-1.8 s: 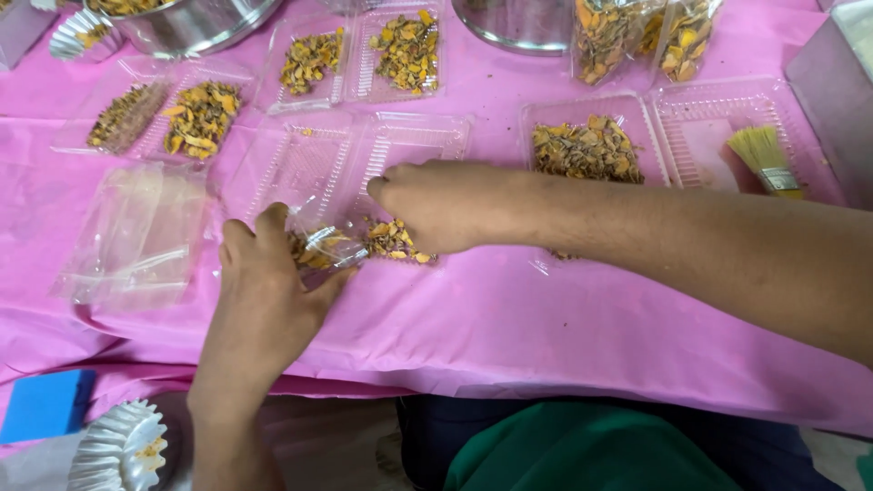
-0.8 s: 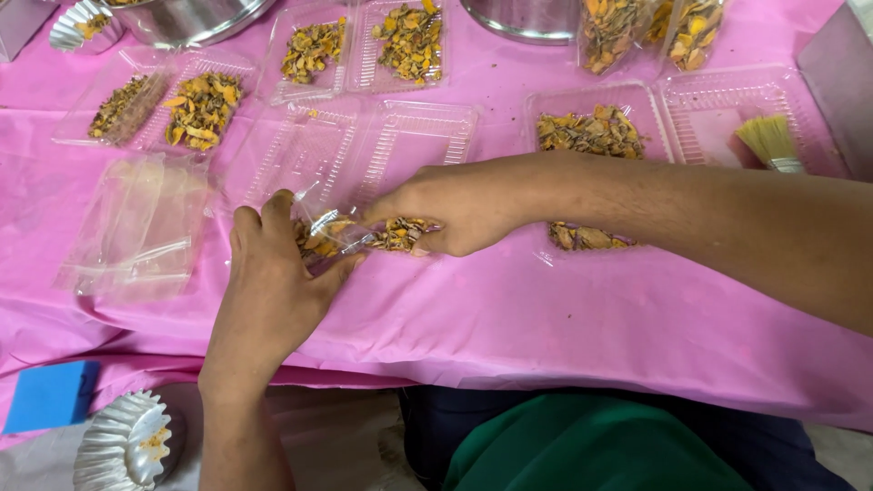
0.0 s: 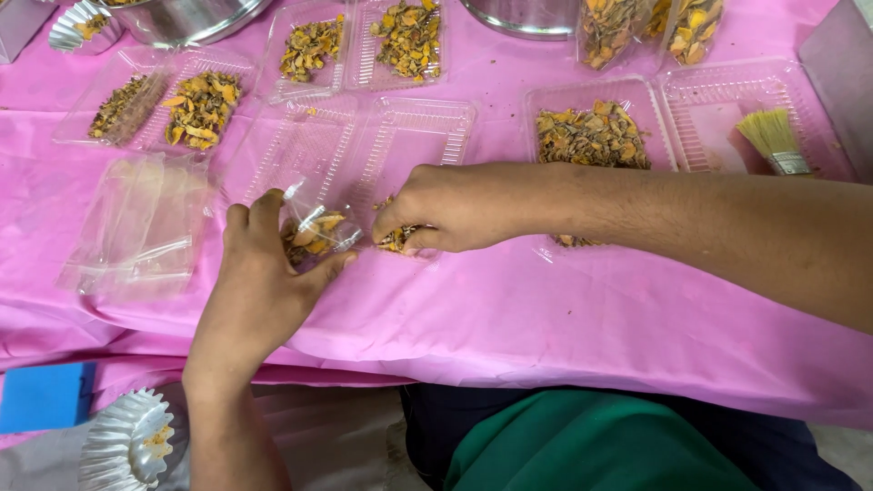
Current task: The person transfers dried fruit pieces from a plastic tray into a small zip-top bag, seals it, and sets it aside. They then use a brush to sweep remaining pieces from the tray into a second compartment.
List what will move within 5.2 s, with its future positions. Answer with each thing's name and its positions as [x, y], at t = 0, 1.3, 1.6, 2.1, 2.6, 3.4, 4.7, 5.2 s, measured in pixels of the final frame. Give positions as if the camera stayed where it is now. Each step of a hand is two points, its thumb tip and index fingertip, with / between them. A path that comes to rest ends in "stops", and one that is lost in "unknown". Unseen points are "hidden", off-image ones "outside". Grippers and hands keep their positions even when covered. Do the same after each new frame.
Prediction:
small clear zip-top bag of dried fruit: [315, 232] [349, 197] [344, 191] [344, 191] [330, 201] [338, 208] [304, 207] [301, 205]
handful of dried fruit pieces: [397, 237] [349, 136] [345, 170] [349, 186] hidden hidden hidden hidden
left hand: [350, 262]/[293, 202] [395, 206]/[342, 190] [391, 201]/[330, 183] [391, 206]/[320, 177] [371, 226]/[292, 168] [385, 222]/[312, 192] [353, 214]/[281, 181] [344, 221]/[278, 185]
right hand: [410, 249]/[395, 254] [346, 164]/[352, 136] [347, 154]/[341, 179] [388, 153]/[337, 177] [506, 245]/[508, 241] [362, 132]/[316, 149] [384, 163]/[325, 183] [360, 161]/[316, 182]

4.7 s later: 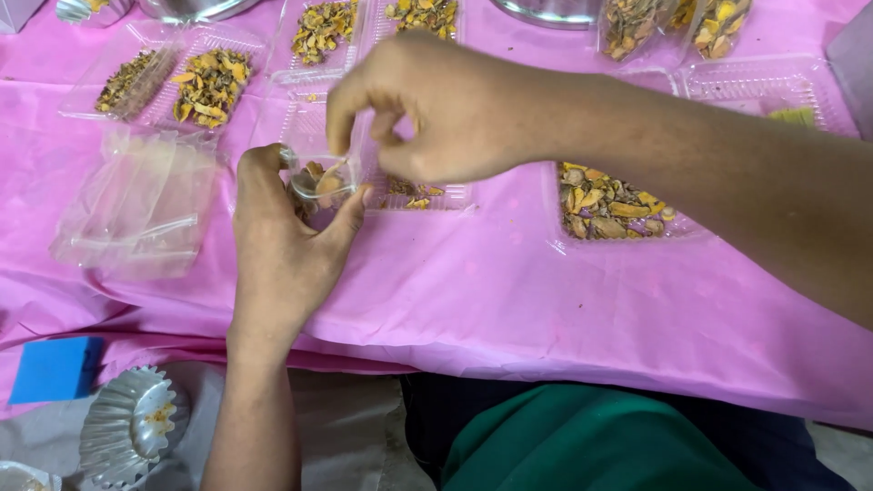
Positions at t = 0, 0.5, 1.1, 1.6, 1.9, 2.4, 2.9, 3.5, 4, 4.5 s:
small clear zip-top bag of dried fruit: [316, 187] [314, 184] [347, 198] [341, 195] [341, 198] [338, 199] [336, 204] stops
pinch of dried fruit bits: [413, 192] [413, 192] [413, 192] [413, 192] [409, 194] [400, 196] [398, 207] [411, 211] stops
left hand: [366, 196]/[295, 159] [357, 202]/[292, 163] [380, 222]/[319, 187] [378, 221]/[314, 184] [383, 219]/[316, 183] [373, 223]/[314, 188] [370, 232]/[312, 182] [362, 236]/[307, 180] stops
right hand: [402, 143]/[342, 162] [377, 140]/[331, 161] [467, 156]/[461, 166] [474, 162]/[461, 170] [450, 163]/[446, 193] [441, 187]/[340, 210] [433, 201]/[386, 230] [433, 217]/[367, 226] [430, 219]/[385, 234] [435, 218]/[370, 228]

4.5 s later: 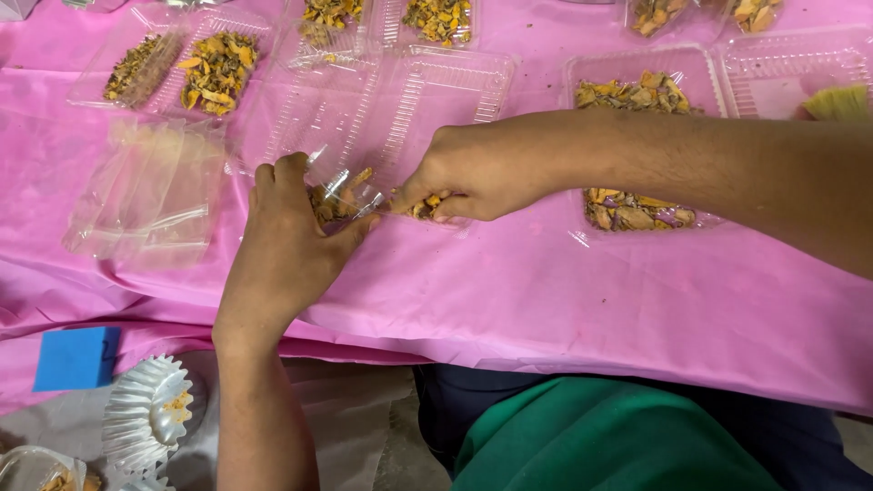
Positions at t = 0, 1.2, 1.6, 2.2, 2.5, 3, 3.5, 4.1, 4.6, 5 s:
small clear zip-top bag of dried fruit: [340, 198] [339, 192] [319, 190] [346, 202] [342, 201] [334, 200] [345, 201] [301, 204] [315, 200] [321, 197]
pinch of dried fruit bits: [427, 206] [343, 142] [326, 170] hidden hidden hidden hidden hidden hidden hidden
left hand: [375, 229]/[318, 174] [391, 199]/[322, 161] [364, 200]/[291, 168] [382, 227]/[320, 190] [377, 226]/[317, 190] [375, 228]/[306, 180] [381, 226]/[313, 167] [347, 224]/[274, 178] [359, 225]/[286, 166] [365, 221]/[290, 165]
right hand: [447, 208]/[380, 218] [337, 167]/[325, 174] [339, 110]/[307, 129] [472, 184]/[493, 191] [472, 186]/[482, 194] [458, 190]/[433, 200] [409, 150]/[406, 167] [403, 157]/[376, 172] [436, 174]/[436, 190] [321, 143]/[323, 145]

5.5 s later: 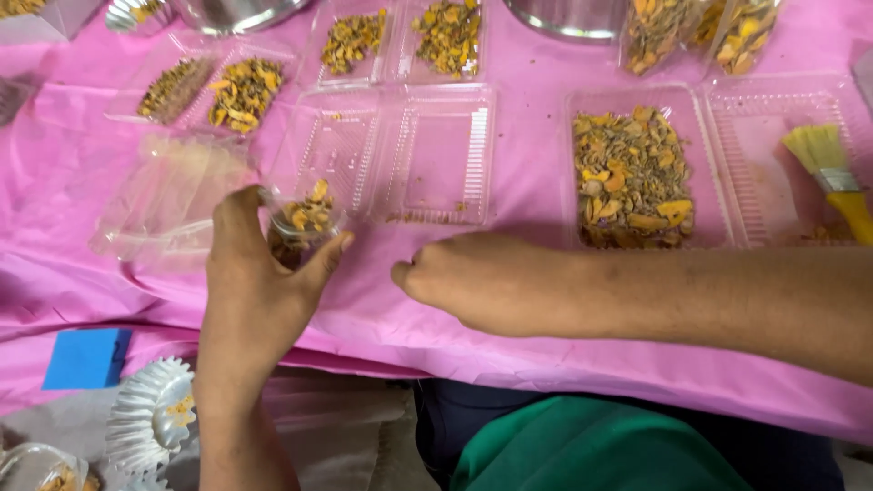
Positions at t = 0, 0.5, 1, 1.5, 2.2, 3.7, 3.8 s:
small clear zip-top bag of dried fruit: [301, 222] [397, 202] [678, 95] [753, 102] [713, 154] [753, 161] [766, 183]
small dried fruit piece: [420, 236] [401, 173] hidden hidden hidden hidden hidden
left hand: [348, 242]/[279, 194] [447, 213]/[380, 150] [720, 33]/[658, 21] outside/[763, 18] [745, 43]/[705, 82] [775, 103]/[799, 77] [787, 118]/[754, 137]
right hand: [462, 276]/[419, 288] [410, 192]/[411, 207] outside [822, 54]/outside [736, 155]/[732, 116] [809, 132]/[818, 153] [811, 143]/[812, 156]

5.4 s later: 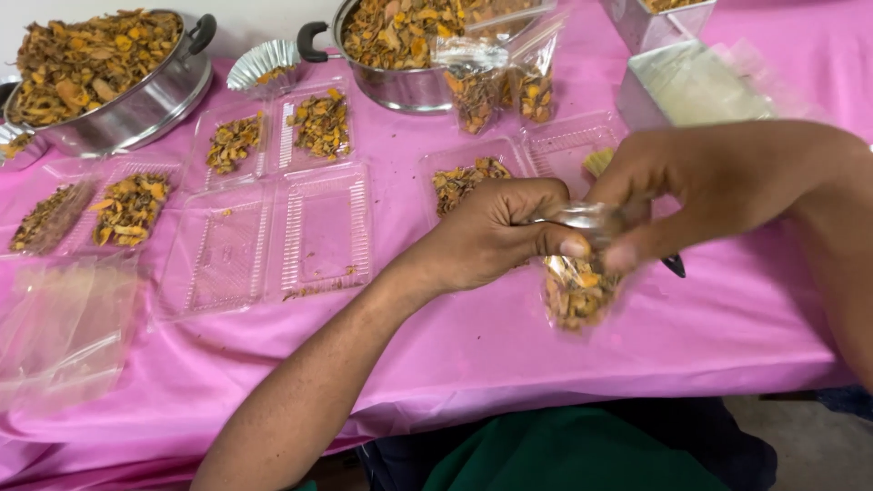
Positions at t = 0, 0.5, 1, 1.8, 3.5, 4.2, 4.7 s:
small clear zip-top bag of dried fruit: [582, 270] hidden hidden [569, 194] hidden [588, 64] [632, 7]
left hand: [586, 239]/[544, 243] [478, 122]/[488, 154] [490, 155]/[521, 128] [566, 259]/[576, 213] [504, 163]/[524, 124] [540, 180]/[514, 115] [467, 161]/[468, 123]

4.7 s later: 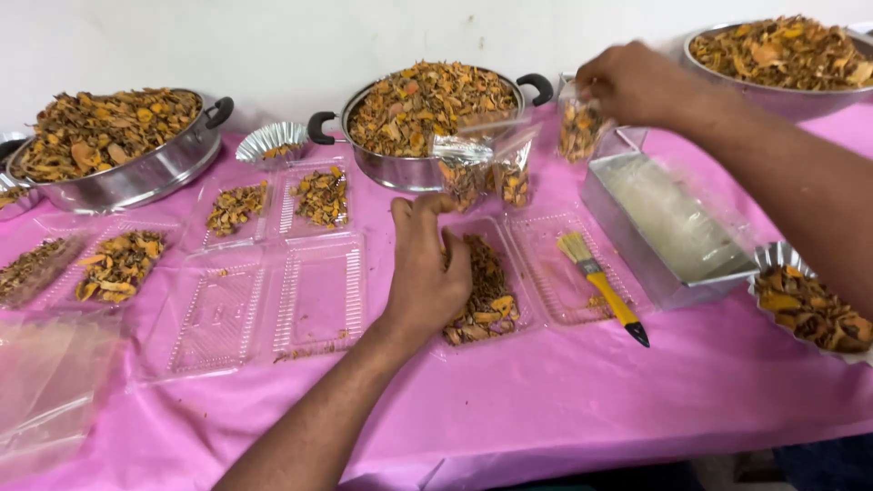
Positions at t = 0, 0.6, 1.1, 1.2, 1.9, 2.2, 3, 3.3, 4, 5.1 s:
small clear zip-top bag of dried fruit: [581, 125] [563, 142] [561, 146] [560, 146] [556, 143] [550, 148] [553, 154] stops
yellow-handled brush: [602, 285] [602, 285] [602, 285] [602, 285] [602, 285] [602, 285] [586, 285] [559, 292] [544, 229] [543, 259]
clear clamshell tray of dried fruit: [521, 276] [521, 276] [521, 276] [521, 276] [521, 276] [521, 276] [511, 280] [487, 284] [495, 282] [495, 282]
left hand: [454, 239]/[456, 208] [441, 247]/[452, 230] [446, 252]/[456, 243] [447, 252]/[456, 244] [451, 256]/[460, 250] [451, 261]/[461, 252] [440, 297]/[429, 250] [399, 263]/[410, 243] [469, 319]/[456, 321] [503, 266]/[496, 271]
right hand: [589, 96]/[578, 101] [577, 127]/[572, 118] [576, 133]/[572, 121] [576, 133]/[577, 115] [566, 123]/[563, 120] [566, 129]/[566, 120] [578, 339]/[586, 327] [587, 350]/[601, 343] [547, 221]/[555, 215] [508, 262]/[512, 266]

